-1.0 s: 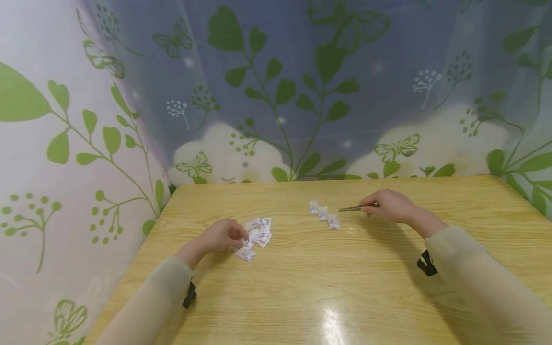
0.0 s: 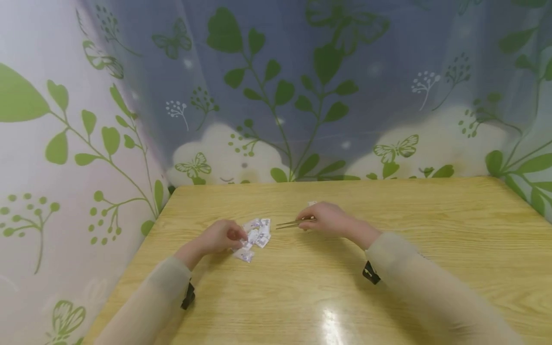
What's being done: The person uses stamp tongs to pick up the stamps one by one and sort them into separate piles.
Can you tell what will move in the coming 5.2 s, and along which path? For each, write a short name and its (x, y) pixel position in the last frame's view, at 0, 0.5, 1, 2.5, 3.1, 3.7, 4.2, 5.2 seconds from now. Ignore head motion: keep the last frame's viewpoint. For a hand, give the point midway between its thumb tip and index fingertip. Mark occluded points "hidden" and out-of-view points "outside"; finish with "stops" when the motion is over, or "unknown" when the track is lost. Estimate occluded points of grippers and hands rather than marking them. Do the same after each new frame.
metal stamp tongs: (295, 222) (276, 231) (273, 232) (287, 222) (331, 248) (331, 252) (333, 252) (335, 236)
small white printed stamp: (263, 240) (263, 240) (263, 240) (263, 233) (308, 260) (310, 265) stops
left hand: (246, 239) (246, 239) (246, 239) (256, 232) (296, 255) (303, 262) (306, 264) (302, 256)
right hand: (297, 221) (280, 229) (277, 230) (292, 222) (335, 246) (334, 248) (337, 249) (336, 235)

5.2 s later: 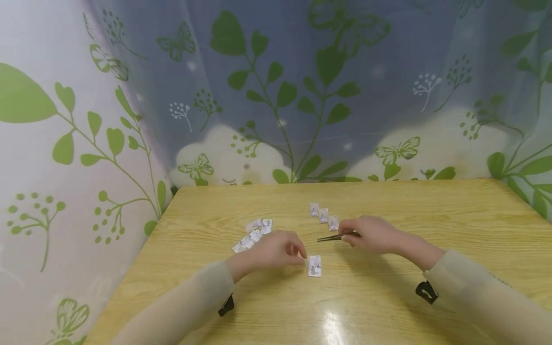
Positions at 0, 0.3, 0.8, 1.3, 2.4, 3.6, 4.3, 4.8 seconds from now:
metal stamp tongs: (336, 237) (330, 229) (309, 223) (289, 232) (277, 234) (273, 235) (276, 232) (298, 229)
small white printed stamp: (263, 235) (263, 235) (263, 235) (263, 235) (263, 235) (256, 245) (259, 241) (279, 235)
left hand: (303, 256) (284, 240) (253, 232) (251, 239) (251, 240) (253, 240) (253, 240) (256, 237)
right hand: (338, 235) (331, 228) (310, 222) (291, 230) (282, 232) (277, 233) (281, 229) (304, 227)

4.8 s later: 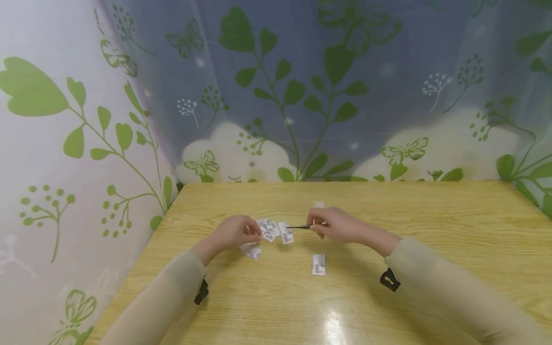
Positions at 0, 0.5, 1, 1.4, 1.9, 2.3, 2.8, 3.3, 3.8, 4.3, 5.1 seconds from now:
metal stamp tongs: (304, 227) (347, 244) (358, 274) (353, 271) (355, 275) (369, 275) (362, 277) (359, 277) (360, 252) (340, 222) (301, 216)
small white printed stamp: (285, 233) (324, 246) (336, 283) (330, 278) stops
left hand: (261, 235) (271, 228) stops
right hand: (309, 226) (349, 244) (360, 270) (356, 269) (356, 272) (367, 273) (362, 275) (359, 274) (360, 250) (341, 221) (305, 214)

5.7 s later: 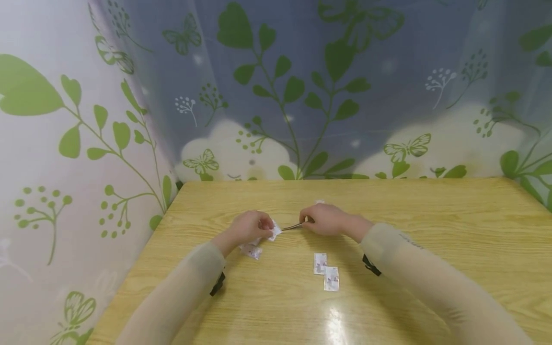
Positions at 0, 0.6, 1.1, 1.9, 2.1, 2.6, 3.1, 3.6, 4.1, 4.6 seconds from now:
metal stamp tongs: (296, 226) (291, 222) (289, 219) (288, 219) (289, 218) (291, 218) (297, 215) (310, 224) (307, 227) (313, 229)
small white printed stamp: (276, 228) (277, 230) (277, 230) (277, 229) (277, 229) (277, 228) (279, 223) (288, 239) (288, 239) (293, 240)
left hand: (273, 229) (273, 229) (274, 230) (274, 230) (274, 230) (274, 229) (274, 227) (282, 234) (286, 243) (286, 244)
right hand: (301, 223) (296, 220) (294, 217) (293, 216) (294, 215) (297, 215) (302, 212) (315, 222) (312, 224) (318, 228)

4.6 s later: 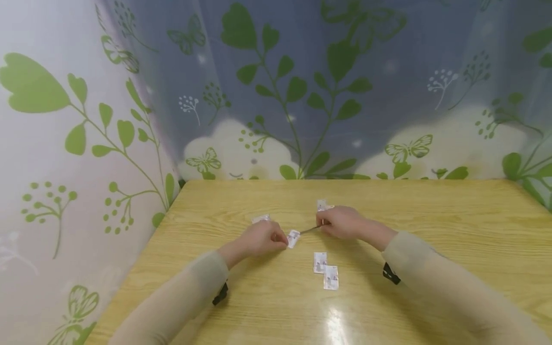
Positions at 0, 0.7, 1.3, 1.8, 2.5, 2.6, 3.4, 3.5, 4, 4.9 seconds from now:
metal stamp tongs: (314, 228) (319, 234) (319, 238) (316, 248) (314, 237) (312, 238) (311, 238) (314, 234) (333, 227) (356, 251)
small white printed stamp: (293, 239) (297, 244) (297, 245) (293, 248) (293, 248) (293, 248) (294, 247) (296, 242) (313, 236) (337, 262)
left hand: (286, 242) (288, 243) (288, 243) (289, 244) (289, 245) (289, 245) (289, 241) (286, 236) (266, 231) (245, 246)
right hand: (318, 227) (323, 233) (324, 235) (320, 245) (318, 235) (317, 236) (316, 233) (318, 230) (337, 226) (359, 247)

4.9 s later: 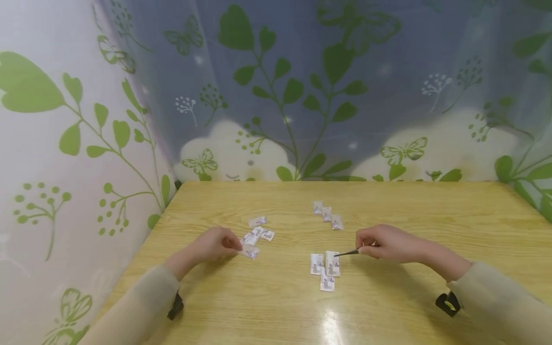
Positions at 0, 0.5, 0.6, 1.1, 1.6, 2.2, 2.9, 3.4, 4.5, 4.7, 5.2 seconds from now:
metal stamp tongs: (352, 252) (351, 253) (353, 251) (352, 238) (327, 230) (290, 231) (271, 245) (267, 245) (265, 245) stops
right hand: (355, 249) (354, 248) (355, 247) (353, 237) (328, 229) (294, 229) (277, 241) (274, 240) stops

